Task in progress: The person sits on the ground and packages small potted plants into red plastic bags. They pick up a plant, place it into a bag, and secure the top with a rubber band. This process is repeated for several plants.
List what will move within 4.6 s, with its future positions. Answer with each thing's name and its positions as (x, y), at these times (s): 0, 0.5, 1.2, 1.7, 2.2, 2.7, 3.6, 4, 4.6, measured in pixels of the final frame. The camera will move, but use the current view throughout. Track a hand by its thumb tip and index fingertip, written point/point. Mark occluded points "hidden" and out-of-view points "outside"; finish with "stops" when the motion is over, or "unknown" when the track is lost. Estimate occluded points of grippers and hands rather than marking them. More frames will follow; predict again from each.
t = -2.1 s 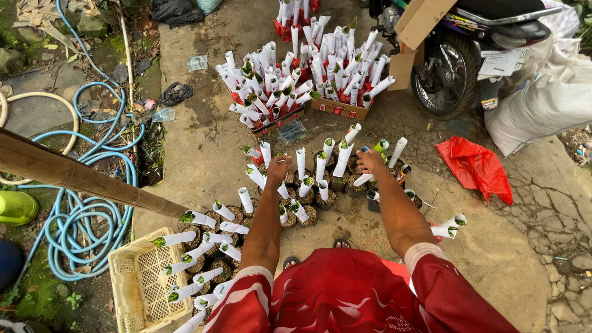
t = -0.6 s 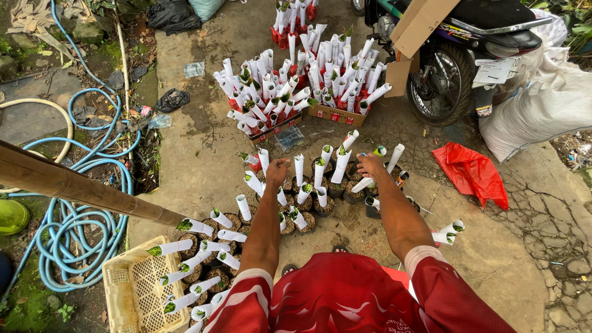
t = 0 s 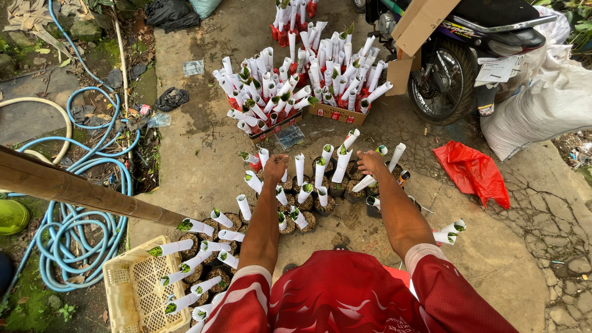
red plastic bag: hidden (388, 259) (388, 259) (388, 259) (388, 259) (388, 259) (388, 259) (387, 241) (385, 194)
paper-wrapped plant in tied red bag: (437, 238) (437, 238) (437, 238) (437, 238) (437, 238) (437, 238) (429, 194) (423, 201) (423, 201)
left hand: (289, 153)/(287, 153) (288, 153)/(285, 154) (292, 164)/(288, 163) (306, 233)/(298, 233) (323, 199)/(322, 193) (377, 185)/(379, 184) (346, 183)/(347, 185) (351, 193)/(354, 195) (360, 200)/(362, 202)
right hand: (357, 150)/(357, 156) (359, 152)/(363, 156) (355, 161)/(360, 169) (344, 219)/(352, 225) (377, 223)/(382, 227) (392, 235)/(388, 240) (426, 216)/(446, 229) (408, 236)/(426, 237) (390, 202)/(394, 202)

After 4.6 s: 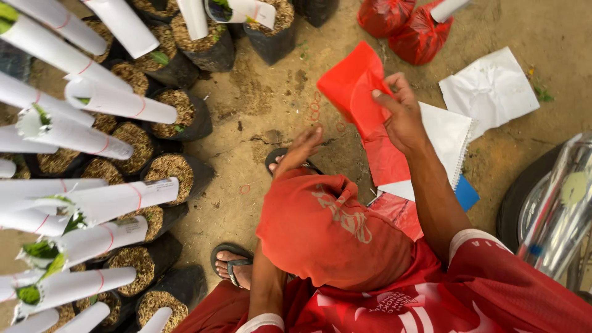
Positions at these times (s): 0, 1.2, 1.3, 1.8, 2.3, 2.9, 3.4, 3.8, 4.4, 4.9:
paper-wrapped plant in black polybag pot: (165, 111) (165, 111) (165, 111) (165, 111) (165, 111) (165, 111) (165, 111) (165, 111) (191, 113) (263, 118)
red plastic bag: (356, 88) (258, 102) (257, 114) (268, 121) (290, 112) (282, 107) (264, 138) (244, 137) (207, 153) (232, 172)
red plastic bag: (387, 159) (387, 159) (387, 159) (387, 159) (387, 159) (394, 148) (395, 141) stops
left hand: (317, 130)/(320, 126) (301, 128)/(292, 124) (302, 131)/(292, 121) (284, 129)/(275, 124) (315, 127)/(310, 130) (269, 125)/(269, 109) (250, 152)/(243, 138) (252, 145)/(243, 140) (255, 163)/(260, 157) (257, 158)/(248, 143)
right hand: (377, 95)/(384, 89) (302, 141)/(304, 140) (302, 141)/(304, 142) (352, 119)/(356, 120) (351, 124)/(354, 127) (406, 122)/(418, 115) (316, 121)/(316, 118) (307, 116)/(306, 116) (214, 113)/(219, 114) (292, 115)/(295, 114)

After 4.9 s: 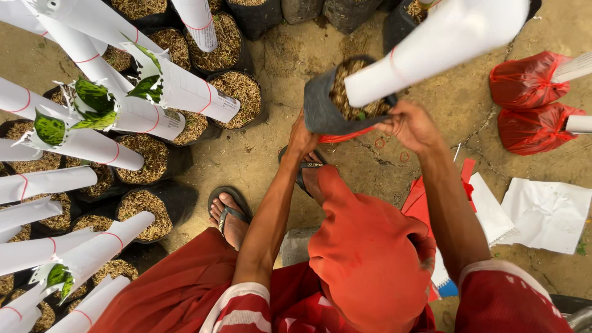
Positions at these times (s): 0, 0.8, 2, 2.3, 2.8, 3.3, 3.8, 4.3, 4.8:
paper-wrapped plant in black polybag pot: (361, 91) (357, 118) (325, 106) (327, 100) (341, 79) (344, 103) (348, 116) (348, 118) (342, 120)
red plastic bag: (344, 135) (326, 144) (327, 132) (333, 123) (348, 99) (345, 122) (350, 121) (356, 119) (348, 126)
left hand: (319, 121)/(320, 101) (308, 130)/(324, 101) (297, 113)/(296, 117) (294, 103)/(298, 109) (307, 76)/(306, 65) (347, 81)/(342, 65) (347, 95)/(342, 86) (313, 124)/(299, 113) (315, 118)/(316, 105)
right hand: (394, 109)/(400, 111) (383, 127)/(383, 128) (358, 113)/(355, 113) (371, 99)/(373, 101) (379, 80)/(385, 65) (367, 82)/(368, 87) (367, 85)/(367, 92) (378, 116)/(387, 114) (374, 110)/(374, 103)

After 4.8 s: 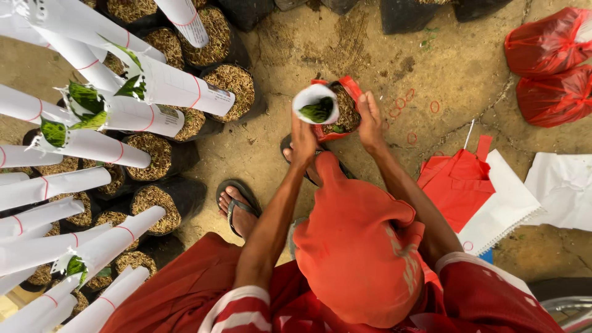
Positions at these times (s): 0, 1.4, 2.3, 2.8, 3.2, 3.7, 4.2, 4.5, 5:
paper-wrapped plant in black polybag pot: (329, 107) (329, 99) (333, 90) (335, 91) (345, 99) (341, 93) (340, 85) (343, 91) (342, 85)
red plastic bag: (337, 114) (334, 110) (337, 109) (337, 108) (329, 99) (338, 105) (327, 91) (336, 93) (347, 92)
left hand: (302, 109)/(303, 95) (282, 113)/(288, 113) (309, 102)/(316, 99) (312, 99)/(313, 91) (334, 117)/(334, 107) (343, 106)/(352, 98) (342, 110)/(348, 97) (335, 109)/(333, 97) (341, 105)/(338, 93)
right hand: (365, 92)/(367, 83) (414, 140)/(425, 126) (366, 91)/(365, 93) (364, 93)/(366, 91) (364, 101)/(365, 93) (361, 99)/(360, 96) (351, 112)/(351, 106) (356, 118)/(348, 116) (346, 118)/(347, 116)

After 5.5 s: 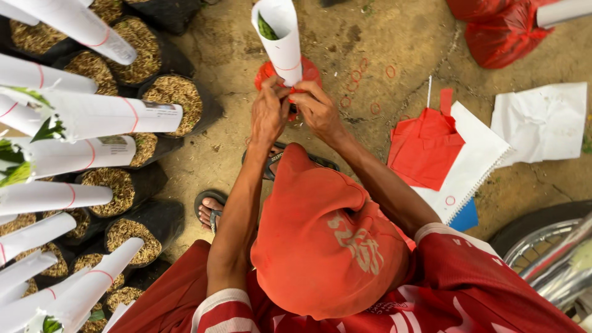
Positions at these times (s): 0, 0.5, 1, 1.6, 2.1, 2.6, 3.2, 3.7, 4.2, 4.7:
paper-wrapped plant in black polybag pot: (288, 78) (291, 80) (292, 79) (292, 84) (295, 82) (293, 83) (293, 82) (288, 92) stops
red plastic bag: (289, 85) (285, 85) (297, 93) (291, 95) (293, 93) (290, 93) (283, 93) (276, 98) (283, 103) (280, 105)
left hand: (287, 96)/(276, 79) (290, 95)/(280, 81) (294, 86)/(277, 72) (297, 94)/(283, 90) (301, 99)/(301, 87) (302, 96)/(302, 85) (308, 91)/(305, 80) (313, 95)/(296, 84) (306, 108)/(293, 92) (299, 107)/(284, 96)
right hand: (298, 99)/(295, 96) (296, 103)/(296, 101) (303, 87)/(300, 88) (318, 89)/(320, 91) (319, 98)/(327, 101) (312, 89)/(319, 93) (314, 94)/(323, 79) (307, 107)/(301, 110) (311, 102)/(306, 100) (306, 115)/(298, 114)

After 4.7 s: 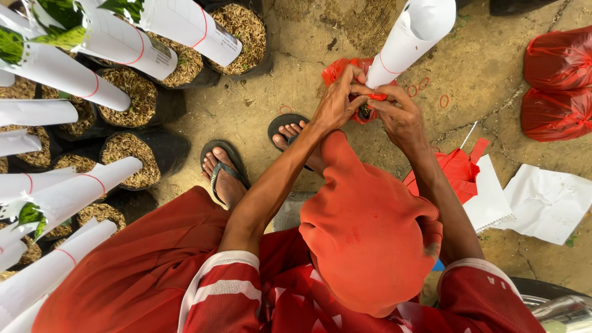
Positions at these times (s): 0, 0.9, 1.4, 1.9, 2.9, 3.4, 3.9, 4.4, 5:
paper-wrapped plant in black polybag pot: (368, 81) (374, 81) (377, 77) (365, 55) (353, 33) (355, 36) (353, 40) (349, 49) (359, 40)
red plastic bag: (353, 85) (362, 82) (367, 79) (352, 62) (349, 41) (350, 46) (348, 50) (348, 58) (355, 49)
left hand: (369, 96)/(362, 79) (369, 97)/(361, 83) (364, 95)/(360, 84) (365, 71)/(362, 65) (354, 45)/(345, 52) (341, 49)/(336, 58) (344, 56)/(339, 67) (345, 66)/(340, 70) (365, 56)/(359, 51)
right hand: (375, 106)/(370, 102) (376, 91)/(380, 99) (378, 97)/(372, 92) (374, 64)/(369, 73) (366, 41)/(372, 44) (379, 49)/(382, 51) (383, 47)/(379, 40) (372, 50)/(375, 61) (374, 51)/(380, 44)

